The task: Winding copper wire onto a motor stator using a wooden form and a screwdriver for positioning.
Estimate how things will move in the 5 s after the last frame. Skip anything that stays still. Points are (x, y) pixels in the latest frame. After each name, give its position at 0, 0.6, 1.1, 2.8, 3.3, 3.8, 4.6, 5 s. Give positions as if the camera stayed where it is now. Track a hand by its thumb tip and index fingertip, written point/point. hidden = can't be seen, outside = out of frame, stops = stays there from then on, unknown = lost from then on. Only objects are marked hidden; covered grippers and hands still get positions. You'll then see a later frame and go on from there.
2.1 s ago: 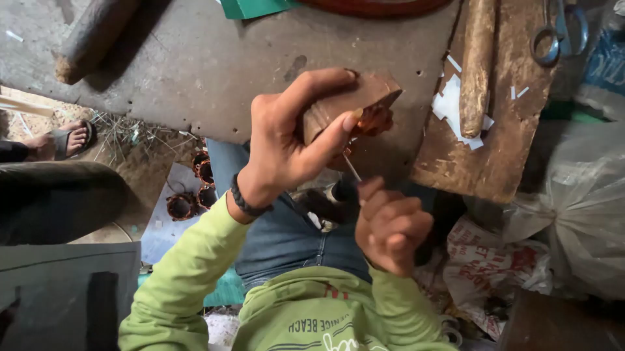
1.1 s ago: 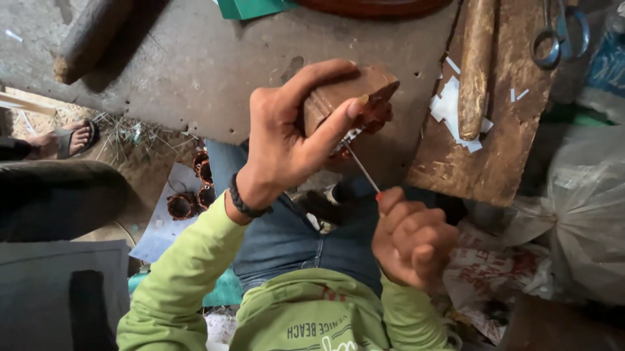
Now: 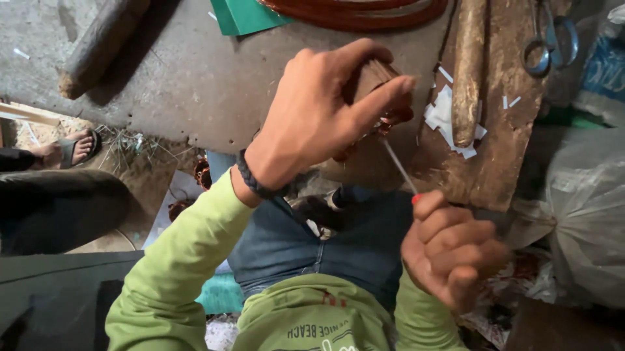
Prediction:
motor stator with copper windings: (373, 102) (377, 101) (376, 106) (388, 148) stops
red-handled screwdriver: (416, 198) (403, 183) hidden (511, 92) (512, 99) (505, 98) (512, 93) (512, 93)
oval copper wire coil: hidden hidden hidden outside outside outside (246, 64) (184, 151)
left hand: (404, 85)/(385, 57) (409, 88)/(388, 63) (401, 101)/(387, 78) (390, 45)/(421, 6) outside outside unknown
right hand: (471, 270)/(436, 265) (422, 250)/(416, 245) (358, 220)/(380, 223) (509, 111)/(512, 100) (510, 117)/(518, 106) (505, 115)/(513, 104) (521, 111)/(527, 100) (523, 240)/(520, 231)

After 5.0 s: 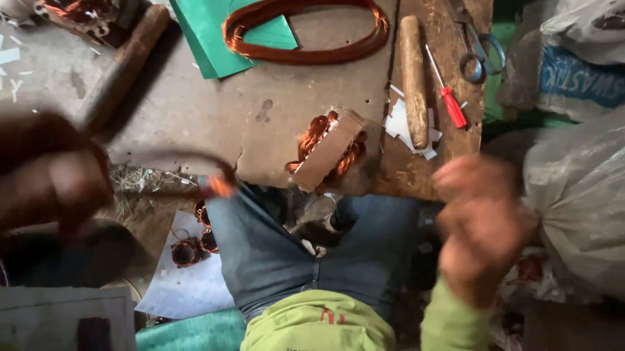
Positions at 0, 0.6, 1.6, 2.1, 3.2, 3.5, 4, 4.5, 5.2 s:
oval copper wire coil: (156, 175) (276, 254) (436, 232) (426, 222) (432, 205) (418, 180) (417, 178) (382, 159) (365, 150)
left hand: (99, 208)/(102, 203) (237, 268)/(231, 271) (284, 170)/(259, 113) (320, 200)/(279, 142) (309, 139)/(321, 133) (312, 145)/(329, 133) (312, 150)/(315, 140) (246, 142)/(246, 128) (265, 177)/(288, 150)
right hand: (443, 208)/(447, 202) (362, 282)/(355, 268) (420, 242)/(459, 219) (421, 234)/(455, 215) (407, 213)/(430, 187) (404, 193)/(426, 162) (407, 193)/(430, 165) (387, 165)/(401, 139) (360, 187)/(364, 172)

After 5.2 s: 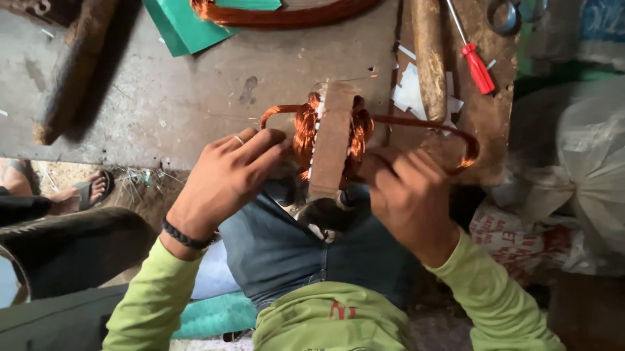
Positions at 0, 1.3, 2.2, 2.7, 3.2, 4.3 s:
motor stator with copper windings: (332, 138) (324, 143) (330, 144) (328, 146) (319, 141) (306, 135)
oval copper wire coil: (376, 137) (374, 139) (379, 137) (390, 133) (379, 133) (384, 131)
left hand: (265, 174)/(287, 144) (298, 156)/(294, 142) (289, 148)/(281, 145) (287, 153)/(272, 148) (289, 157)/(286, 147) (311, 188)/(301, 148)
right hand: (372, 179)/(376, 162) (360, 155)/(365, 140) (367, 147)/(368, 139) (362, 143)/(369, 138) (354, 142)/(358, 131) (346, 142)/(355, 136)

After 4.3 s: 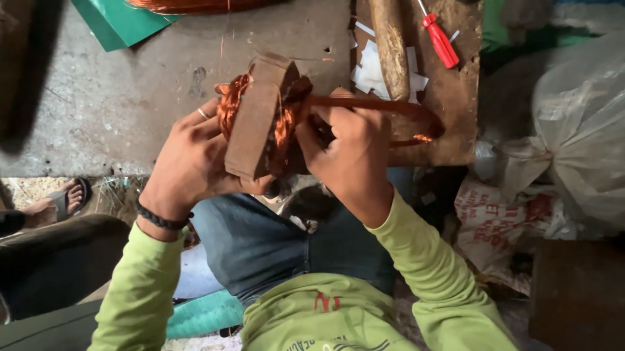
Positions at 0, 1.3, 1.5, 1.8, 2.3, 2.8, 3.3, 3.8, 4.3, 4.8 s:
motor stator with copper windings: (261, 117) (268, 113) (268, 113) (271, 113) (275, 113) (276, 116) stops
oval copper wire coil: (342, 107) (339, 111) (339, 111) (343, 112) (353, 135) (350, 144) (345, 148) (345, 158) stops
white insulation paper piece: hidden hidden hidden hidden hidden (424, 127) (424, 155) (414, 139) (407, 118) (401, 123)
white insulation paper piece: hidden hidden hidden hidden hidden hidden hidden hidden (424, 106) (434, 166)
left hand: (271, 174)/(257, 132) (272, 171)/(252, 127) (260, 163)/(250, 124) (258, 156)/(252, 122) (258, 157)/(261, 128) (282, 172)/(257, 133) (277, 172)/(263, 125) stops
right hand: (302, 121)/(309, 114) (308, 122)/(303, 115) (309, 126)/(309, 124) (311, 122)/(308, 111) (498, 136)/(488, 130) (422, 155)/(436, 122) (441, 165)/(429, 149) (419, 162)/(422, 135) (439, 144)/(429, 115) (440, 168)/(436, 156)

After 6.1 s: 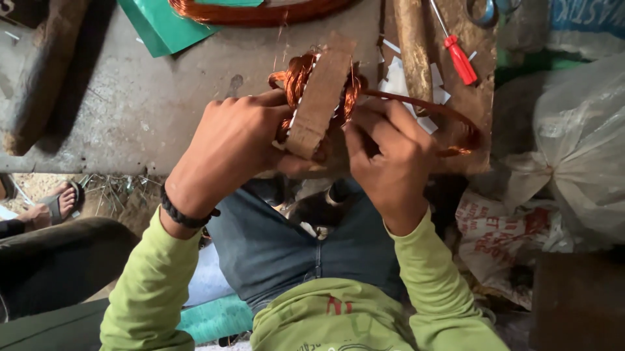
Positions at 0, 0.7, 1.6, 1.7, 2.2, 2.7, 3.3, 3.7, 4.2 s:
motor stator with copper windings: (319, 98) (321, 99) (324, 104) (323, 103) (320, 100) (317, 101) (310, 97) (303, 108) (315, 114)
oval copper wire coil: (381, 102) (379, 104) (379, 107) (378, 107) (375, 104) (370, 102) (366, 100) (362, 111) (370, 122)
left hand: (315, 169)/(290, 125) (311, 174)/(287, 127) (307, 182)/(277, 128) (308, 180)/(278, 127) (304, 176)/(276, 126) (302, 161)/(279, 119) (315, 164)/(301, 78) (303, 158)/(290, 82) (304, 177)/(283, 105)
right hand: (353, 120)/(357, 107) (343, 126)/(350, 109) (340, 129)/(348, 112) (343, 133)/(351, 118) (344, 129)/(351, 114) (345, 126)/(350, 110) (346, 113)/(350, 109) (350, 135)/(343, 122) (362, 177)/(355, 163)

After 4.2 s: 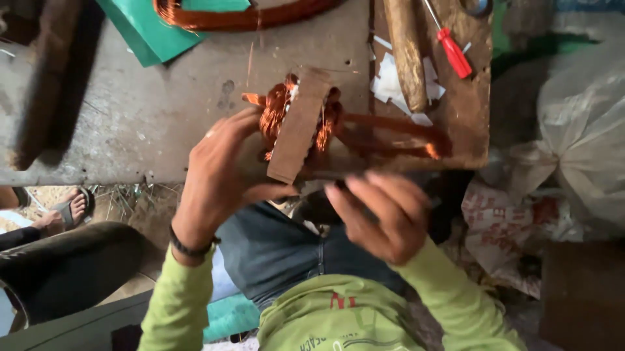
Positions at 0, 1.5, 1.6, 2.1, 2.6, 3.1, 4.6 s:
motor stator with copper windings: (300, 124) (287, 125) (287, 125) (288, 125) (289, 127) (290, 127) (294, 118)
oval copper wire coil: (356, 129) (316, 173) (316, 175) (319, 179) (324, 185) (329, 184) (342, 183)
left hand: (294, 187)/(265, 117) (246, 145)/(256, 137) (250, 147)/(256, 139) (258, 134)/(282, 111) (257, 139)/(281, 114) (258, 144)/(281, 122) (285, 164)/(271, 95)
right hand: (352, 184)/(343, 171) (318, 154)/(321, 149) (315, 155)/(318, 148) (316, 153)/(322, 145) (318, 153)/(325, 142) (320, 146)/(329, 135) (449, 166)/(451, 161)

